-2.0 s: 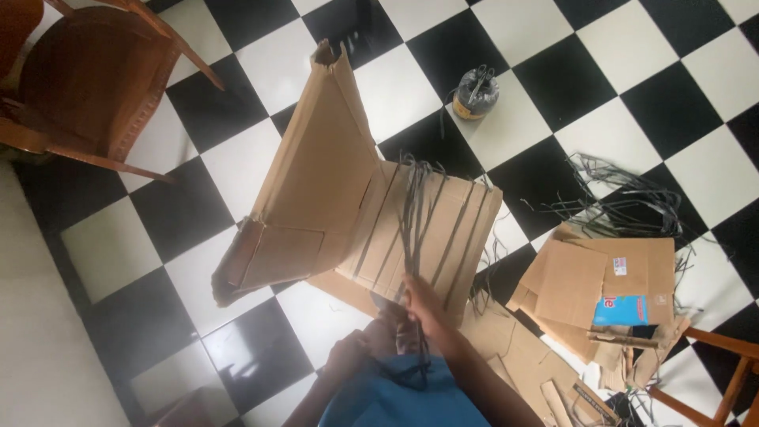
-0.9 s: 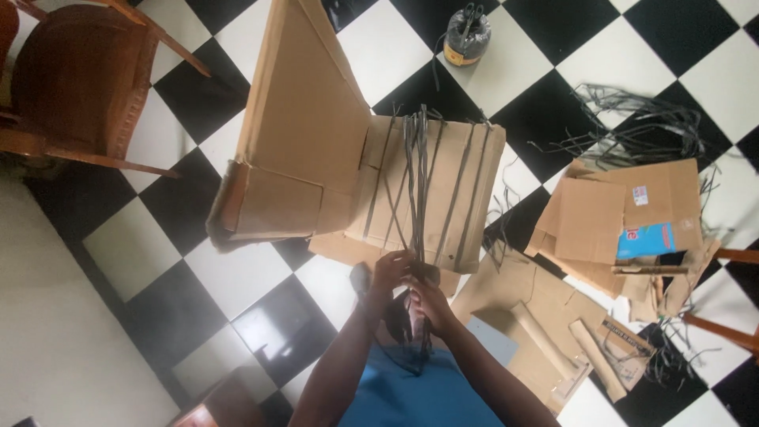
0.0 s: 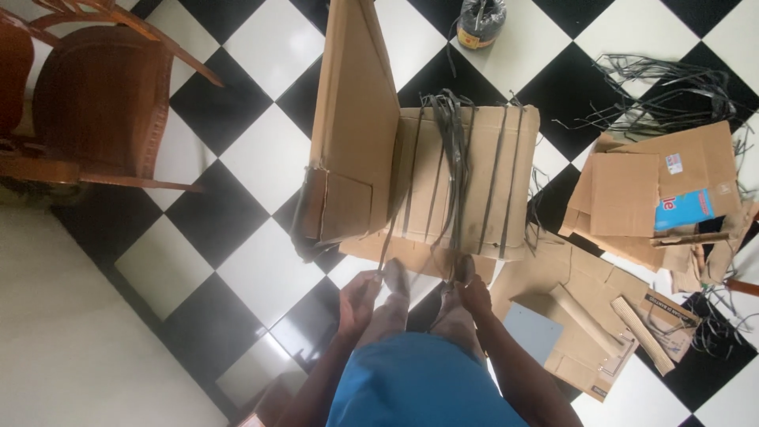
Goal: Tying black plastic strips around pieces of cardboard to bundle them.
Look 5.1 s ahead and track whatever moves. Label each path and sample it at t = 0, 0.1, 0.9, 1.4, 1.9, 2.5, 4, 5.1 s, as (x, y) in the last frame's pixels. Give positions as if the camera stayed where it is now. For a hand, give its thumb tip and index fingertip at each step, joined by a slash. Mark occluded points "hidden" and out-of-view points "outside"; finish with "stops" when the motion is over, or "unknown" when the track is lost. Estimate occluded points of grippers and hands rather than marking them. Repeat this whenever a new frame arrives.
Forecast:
bunch of black plastic strips: (457, 178) (452, 176) (440, 167) stops
single black plastic strip: (387, 243) (389, 240) (433, 283) (442, 278) (364, 218) outside (374, 102) (362, 210)
left hand: (379, 275)/(386, 280) (379, 278)/(384, 280) (435, 294)/(424, 275) (415, 304)/(423, 285) (300, 227)/(306, 238) outside (315, 188)/(330, 187) (354, 226)/(348, 219)
right hand: (455, 283)/(465, 279) (446, 287)/(451, 285) (454, 297)/(449, 295) (474, 267)/(470, 274) (429, 220)/(429, 224) outside/(412, 10) (379, 207)/(370, 206) (365, 221)/(365, 223)

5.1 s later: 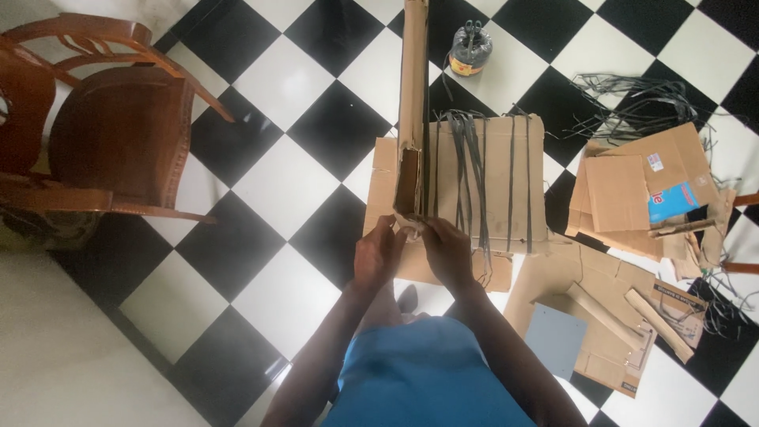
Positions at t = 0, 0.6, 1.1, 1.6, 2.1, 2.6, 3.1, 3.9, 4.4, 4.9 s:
single black plastic strip: (417, 213) (410, 225) (408, 229) (408, 240) (405, 221) (407, 233) (414, 255) (405, 222) stops
left hand: (412, 229)/(403, 223) (406, 227)/(404, 229) (400, 237)/(410, 249) (401, 253)/(408, 266) (400, 251)/(409, 267) (402, 240)/(406, 242) (398, 235)/(409, 243) (401, 221)/(405, 232) (401, 244)/(406, 256) (389, 242)/(396, 258)
right hand: (420, 224)/(419, 227) (407, 260)/(403, 255) (403, 267)/(398, 263) (414, 282)/(415, 280) (404, 228)/(406, 228) (417, 251)/(415, 254) (436, 299)/(440, 310) (413, 244)/(412, 233) (411, 235)/(407, 233) (412, 236)/(404, 229)

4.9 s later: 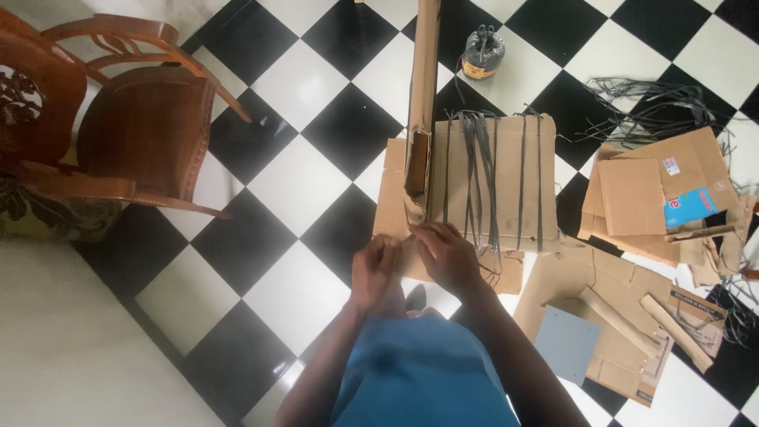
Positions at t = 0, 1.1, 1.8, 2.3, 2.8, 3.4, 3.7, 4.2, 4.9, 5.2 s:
single black plastic strip: (412, 225) (417, 214) (429, 218) (431, 219) (441, 221) (442, 220) (439, 223) (439, 227) (430, 234) (431, 232)
left hand: (395, 241)/(403, 257) (417, 244)/(413, 246) (400, 211)/(388, 226) (382, 196)/(380, 221) (393, 200)/(392, 230) (426, 220)/(421, 222) (439, 230)/(428, 223) (439, 237)/(434, 223) (433, 245)/(427, 244) (430, 252)/(430, 249)
right hand: (419, 236)/(411, 230) (422, 240)/(419, 238) (470, 199)/(475, 205) (485, 218)/(475, 231) (507, 181)/(502, 205) (512, 176)/(503, 199) (463, 227)/(461, 229) (434, 240)/(433, 236) (440, 246)/(446, 238) (436, 244)/(437, 239)

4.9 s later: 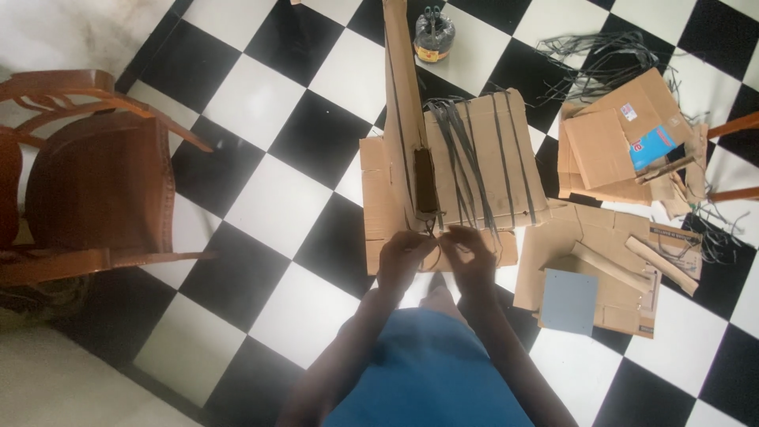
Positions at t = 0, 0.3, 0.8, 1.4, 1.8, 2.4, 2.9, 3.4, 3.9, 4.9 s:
single black plastic strip: (431, 231) (431, 230) (446, 228) (460, 222) (458, 218) (451, 223) (445, 228) (439, 228) (436, 222) (445, 214)
left hand: (436, 242)/(429, 241) (434, 250)/(433, 246) (451, 249)/(450, 248) (446, 222)/(456, 221) (463, 226)/(466, 222) (454, 238)/(453, 233) (424, 235)/(433, 243) (418, 233)/(423, 245) (421, 230)/(436, 241) (469, 209)/(419, 175)
right hand: (444, 243)/(448, 234) (439, 241)/(439, 236) (457, 235)/(450, 232) (468, 230)/(464, 227) (471, 225)/(467, 222) (467, 234)/(456, 232) (458, 223)/(457, 225) (451, 224)/(449, 223) (442, 222)/(446, 213) (447, 231)/(440, 241)

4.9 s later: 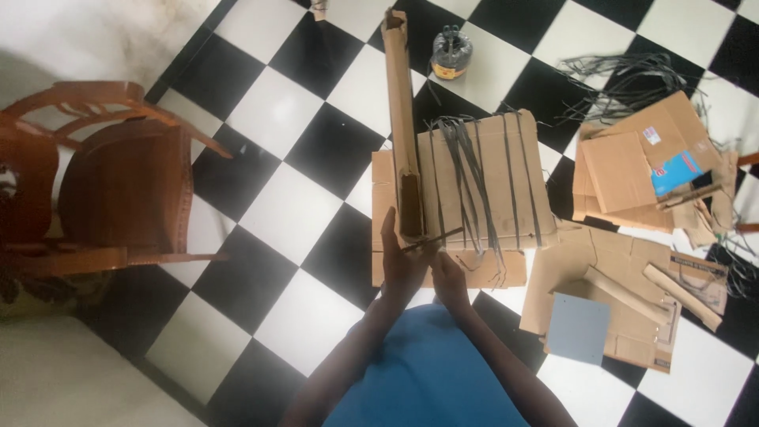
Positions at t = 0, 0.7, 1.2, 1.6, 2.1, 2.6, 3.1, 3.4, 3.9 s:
single black plastic strip: (427, 241) (416, 225) (410, 226) (421, 222) (417, 225) (418, 228) (414, 229) (408, 227) (406, 224)
left hand: (445, 239)/(396, 205) (421, 240)/(391, 194) (409, 244)/(408, 239) (416, 242)/(416, 242) (412, 242)/(413, 247) stops
right hand: (433, 256)/(428, 264) (432, 254)/(431, 251) (425, 238)/(434, 232) (423, 231)/(427, 229) (430, 226)/(430, 227) (434, 223)/(432, 230) (420, 213)/(418, 211) (418, 214)/(415, 212) (413, 219)/(420, 214)

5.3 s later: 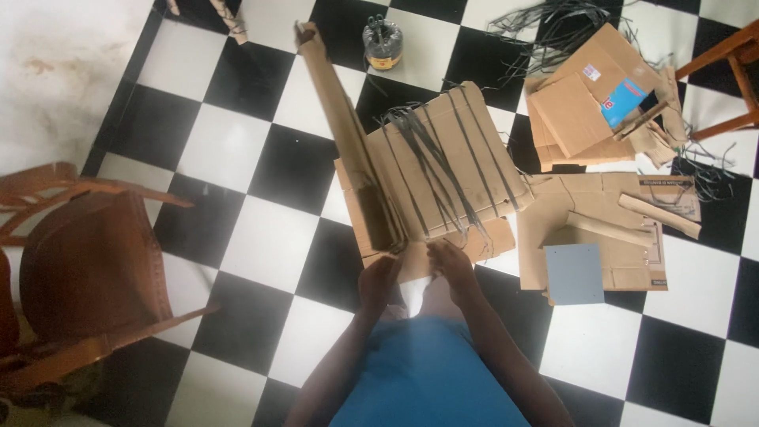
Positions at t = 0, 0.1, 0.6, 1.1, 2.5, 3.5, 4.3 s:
single black plastic strip: hidden hidden hidden (431, 228) (383, 114) (364, 149) (389, 192)
left hand: (401, 265)/(397, 268) (399, 279)/(396, 281) (376, 308)/(343, 289) (381, 376)/(383, 375) (300, 178)/(298, 172) (338, 181)/(343, 183) (371, 260)/(372, 251)
right hand: (437, 242)/(428, 247) (443, 249)/(436, 254) (449, 259)/(449, 259) (435, 252)/(434, 248) (397, 125)/(388, 117) (381, 174)/(372, 163) (410, 236)/(402, 228)

